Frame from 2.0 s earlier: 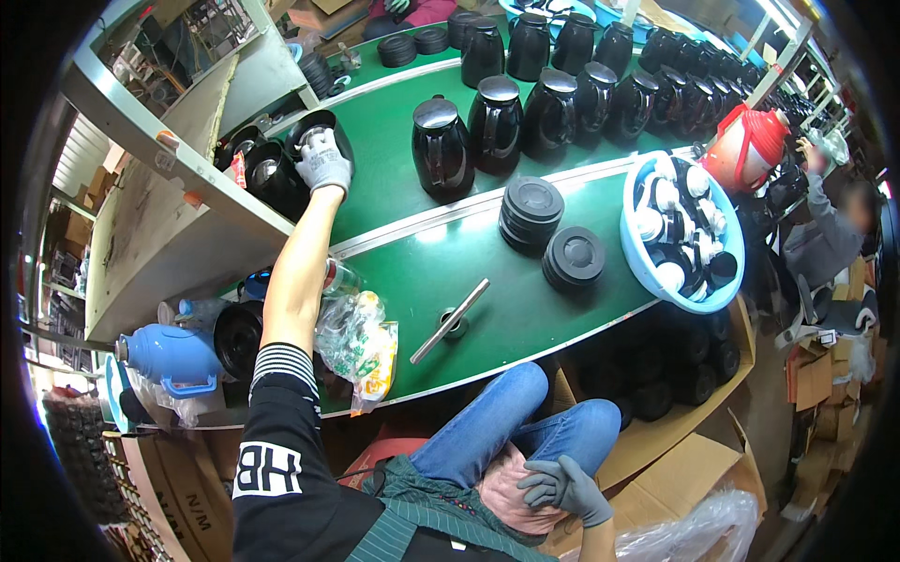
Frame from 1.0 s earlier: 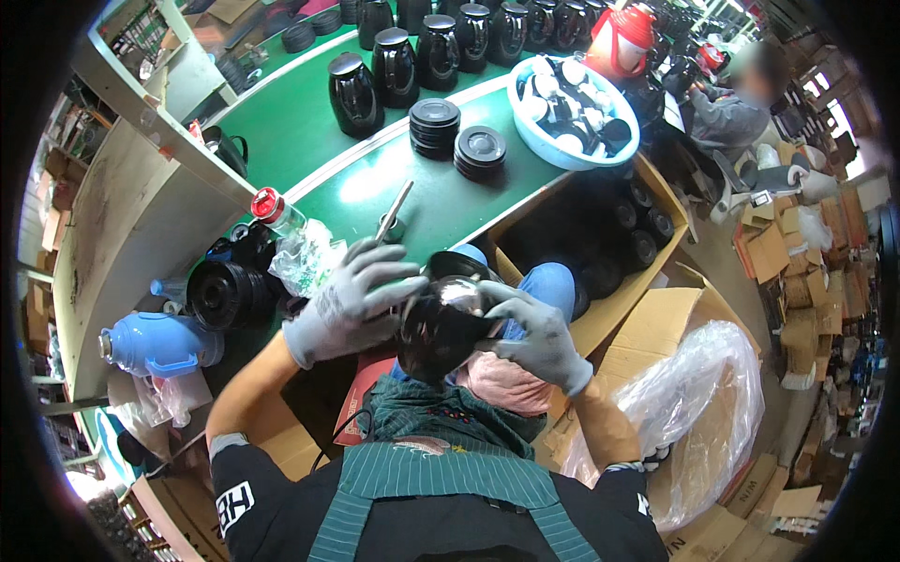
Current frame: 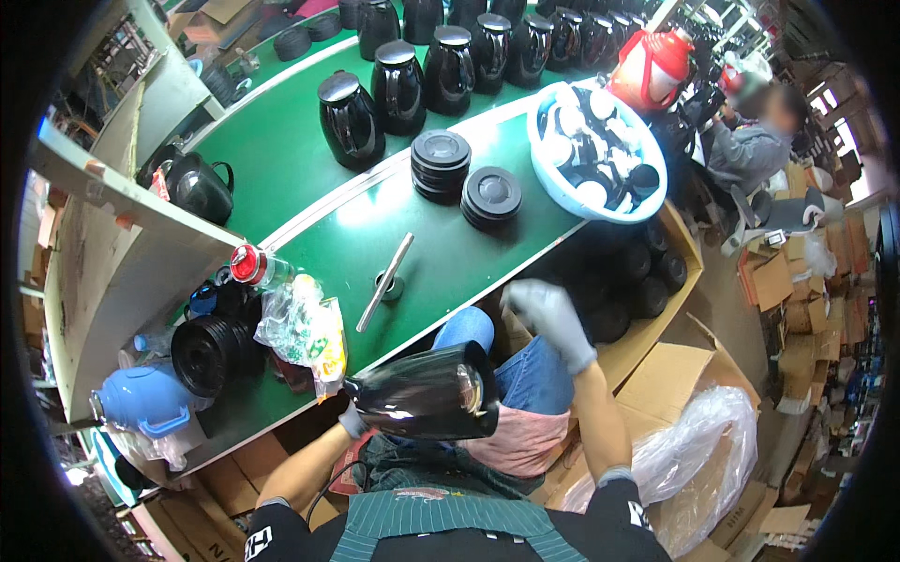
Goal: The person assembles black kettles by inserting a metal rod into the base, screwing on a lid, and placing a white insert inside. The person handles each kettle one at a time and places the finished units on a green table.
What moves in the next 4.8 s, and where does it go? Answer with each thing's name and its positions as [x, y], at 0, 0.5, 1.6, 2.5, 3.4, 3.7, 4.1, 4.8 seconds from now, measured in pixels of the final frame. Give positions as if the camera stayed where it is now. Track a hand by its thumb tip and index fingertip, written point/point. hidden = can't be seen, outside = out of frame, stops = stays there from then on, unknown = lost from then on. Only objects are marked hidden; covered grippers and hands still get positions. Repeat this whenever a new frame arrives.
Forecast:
black kettle body: [425, 393] [443, 397] [429, 398] [441, 381] [451, 397] [430, 393] [433, 413] [534, 417]
round black base cap: [492, 191] [490, 193] [513, 446] [528, 415] [542, 448] [541, 465] [564, 478] hidden
left hand: [398, 386]/[413, 372] [444, 416]/[465, 406] [427, 408]/[448, 383] [394, 382]/[402, 359] [401, 397]/[413, 374] [392, 386]/[401, 364] [405, 414]/[407, 384] [488, 488]/[537, 447]
right hand: [505, 302]/[506, 297] [469, 215]/[503, 177] [494, 478]/[518, 406] [550, 420]/[539, 365] [542, 444]/[543, 374] [523, 493]/[559, 400] [545, 505]/[559, 412] [548, 417]/[551, 383]

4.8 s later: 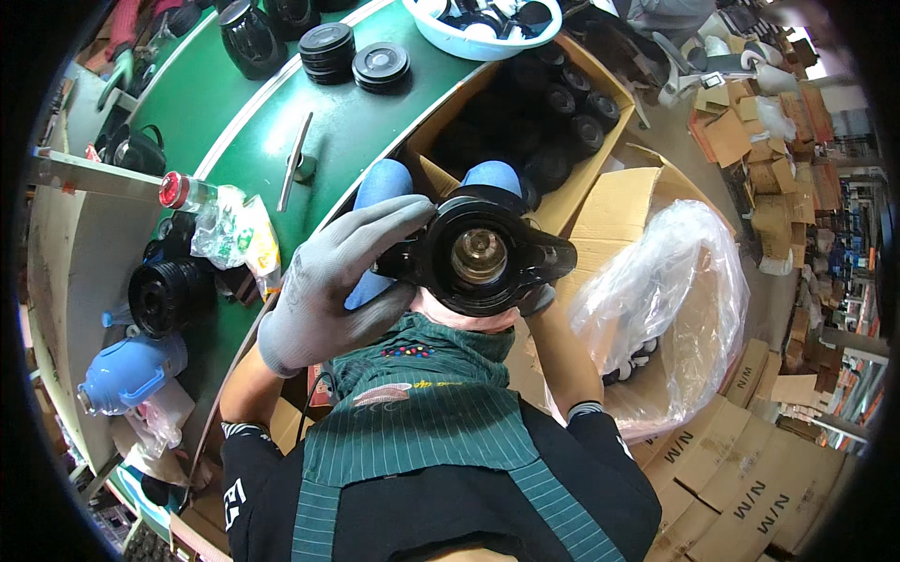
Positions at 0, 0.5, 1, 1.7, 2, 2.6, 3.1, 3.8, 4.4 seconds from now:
black kettle body: [478, 253] [482, 239] [469, 251] [415, 291] [416, 301] [422, 317] stops
round black base cap: hidden hidden hidden [403, 254] [411, 270] [388, 269] [431, 275] [401, 274] [391, 276]
metal T-handle wrench: [297, 163] [297, 163] [297, 163] [305, 149] [411, 232] [401, 240] [420, 247] [396, 248] [407, 257]
left hand: [403, 290]/[427, 206] [453, 345]/[443, 270] [454, 315]/[431, 265] [318, 165]/[300, 144] [392, 261]/[404, 213] [528, 331]/[489, 232] [460, 305]/[412, 218] [400, 167]/[425, 202] [495, 191]/[493, 230]
right hand: [489, 245]/[484, 211] [513, 236]/[515, 204] [485, 256]/[518, 220] [424, 236]/[425, 189] [500, 201]/[457, 184] [371, 185]/[341, 187] [424, 190]/[397, 189] [457, 342]/[478, 323] [389, 382]/[380, 361]

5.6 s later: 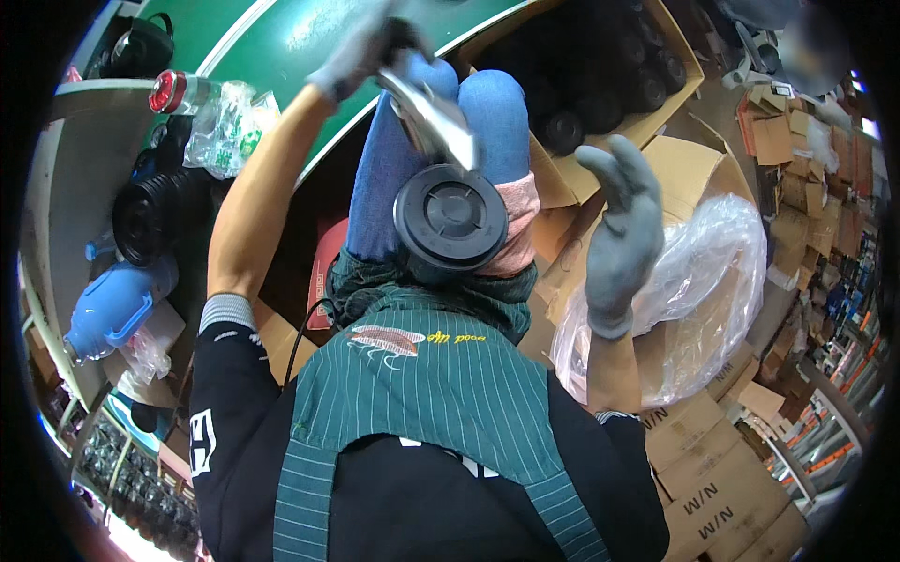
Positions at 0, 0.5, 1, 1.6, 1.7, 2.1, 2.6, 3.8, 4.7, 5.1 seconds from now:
black kettle body: [447, 246] [428, 230] [479, 165] [400, 141] [398, 121] [420, 105] [428, 102] [452, 150] [405, 127] [395, 109]
round black base cap: [450, 215] [454, 213] [557, 158] hidden hidden hidden hidden hidden [302, 130] [295, 95]
metal T-handle wrench: [426, 117] [319, 39] [328, 40] stops
black and chrome kettle lid: hidden hidden hidden hidden hidden hidden outside [534, 176] [513, 176] [494, 139]
left hand: [406, 11]/[429, 61] [325, 45]/[313, 57] [351, 126]/[315, 71] [398, 149]/[390, 160] [401, 133]/[393, 148] [428, 106]/[402, 127] [419, 94]/[399, 106] [458, 182]/[425, 172] [457, 215]/[440, 215] [436, 181]/[402, 180]
right hand: [617, 206]/[599, 153] [441, 271]/[479, 181] [524, 198]/[556, 146] [468, 130]/[443, 142] [480, 118]/[454, 122] outside outside [536, 210]/[565, 198] [525, 157]/[496, 176] [473, 174]/[539, 100]

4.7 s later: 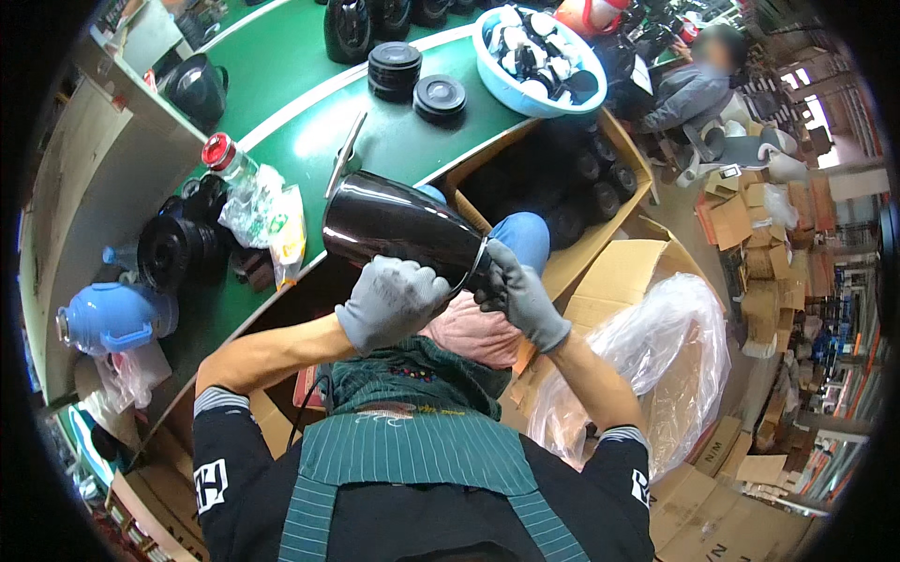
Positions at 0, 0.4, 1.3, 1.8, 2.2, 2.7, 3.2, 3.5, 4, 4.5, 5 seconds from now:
black kettle body: [404, 232] [394, 215] [409, 178] [348, 97] [297, 61] [310, 43] stops
round black base cap: [337, 215] [338, 187] [346, 103] hidden hidden hidden hidden hidden hidden hidden hidden
black and chrome kettle lid: [485, 270] [464, 236] [511, 261] [406, 83] [287, 27] [301, 8] stops
left hand: [442, 297]/[430, 297] [428, 270]/[403, 266] [435, 265]/[444, 244] [388, 147]/[378, 142] [280, 48]/[305, 54] [305, 31]/[295, 20] unknown
right hand: [494, 256]/[472, 273] [456, 264]/[503, 209] [460, 273]/[542, 221] [476, 250]/[504, 196] [504, 245]/[517, 224] [477, 240]/[487, 216] [480, 238]/[487, 212] [476, 236]/[484, 211] [479, 236]/[484, 213] [484, 238]/[491, 215] [485, 238]/[491, 216]

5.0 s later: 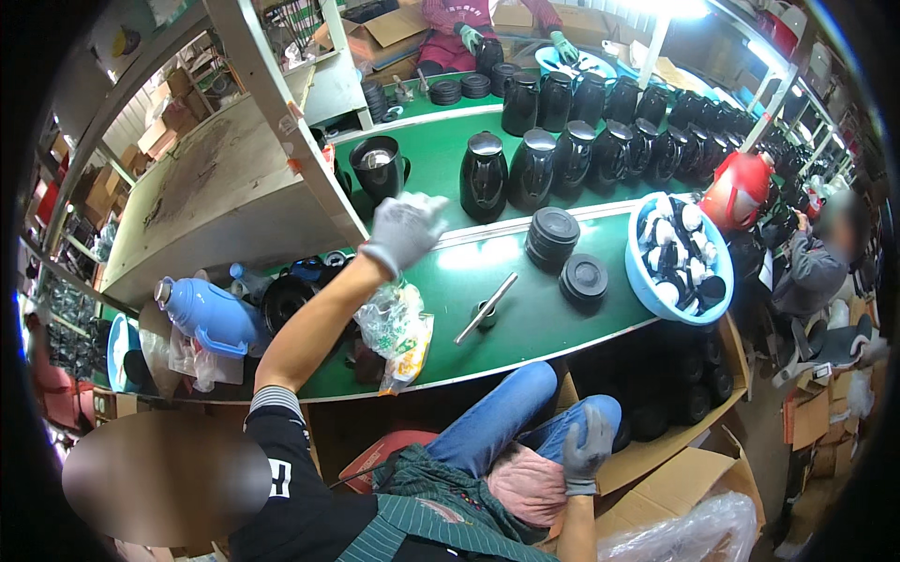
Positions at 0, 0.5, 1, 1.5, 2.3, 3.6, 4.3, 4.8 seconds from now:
black kettle body: [380, 169] [374, 175] [422, 171] [507, 442] [520, 405] [497, 415] [508, 432] [501, 447]
round black base cap: [585, 275] [585, 275] [585, 275] [585, 275] [585, 275] [556, 429] [578, 439] [567, 456]
left hand: [443, 228]/[441, 209] [362, 177]/[364, 174] [400, 198]/[407, 181] [471, 439]/[497, 430] [474, 374]/[492, 368] [471, 415]/[495, 398] [451, 387]/[475, 383] [463, 417]/[477, 388]
right hand: [576, 426]/[589, 408] [567, 427]/[579, 408] [563, 401]/[578, 378] [527, 466]/[536, 446] [537, 461]/[555, 443] [521, 483]/[559, 410] [565, 473]/[594, 395] [572, 431]/[566, 398]

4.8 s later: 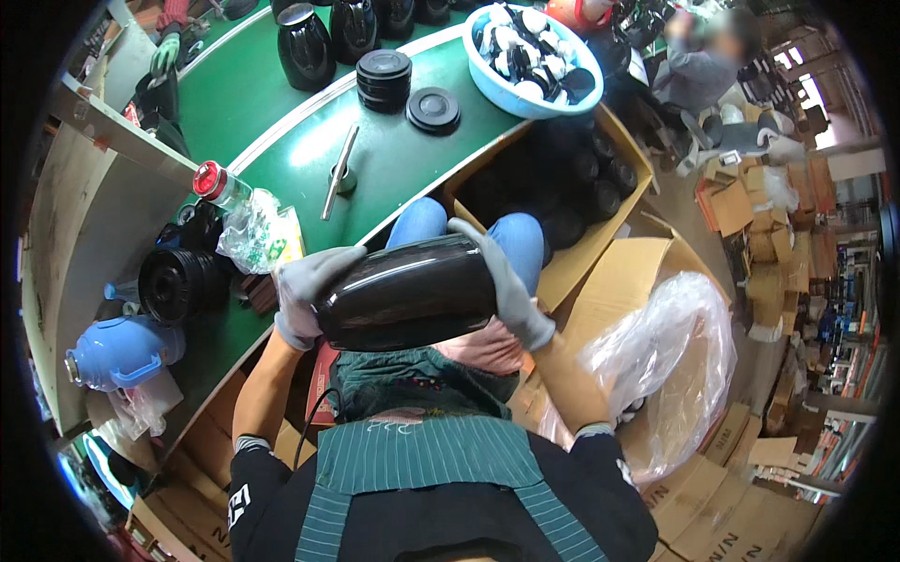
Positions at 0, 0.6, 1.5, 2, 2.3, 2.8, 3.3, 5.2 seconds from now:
black kettle body: [405, 294] [385, 284] [503, 275] [497, 273] [492, 270] [485, 277] [443, 310] [462, 350]
round black base cap: [488, 278] [474, 265] hidden hidden hidden hidden [445, 284] [457, 329]
metal T-handle wrench: [340, 174] [340, 174] [340, 174] [340, 174] [340, 174] [340, 174] [334, 168] [447, 336]
left hand: [358, 285]/[357, 248] [330, 269]/[341, 241] [438, 309]/[462, 231] [421, 298]/[446, 225] [403, 280]/[440, 223] [415, 334]/[408, 291] [335, 176]/[325, 162] [421, 315]/[420, 276]
right hand: [478, 248]/[457, 220] [485, 276]/[468, 213] [472, 295]/[494, 239] [472, 303]/[511, 242] [473, 311]/[527, 248] [520, 287]/[529, 247] [454, 325]/[457, 241] [459, 291]/[478, 300]

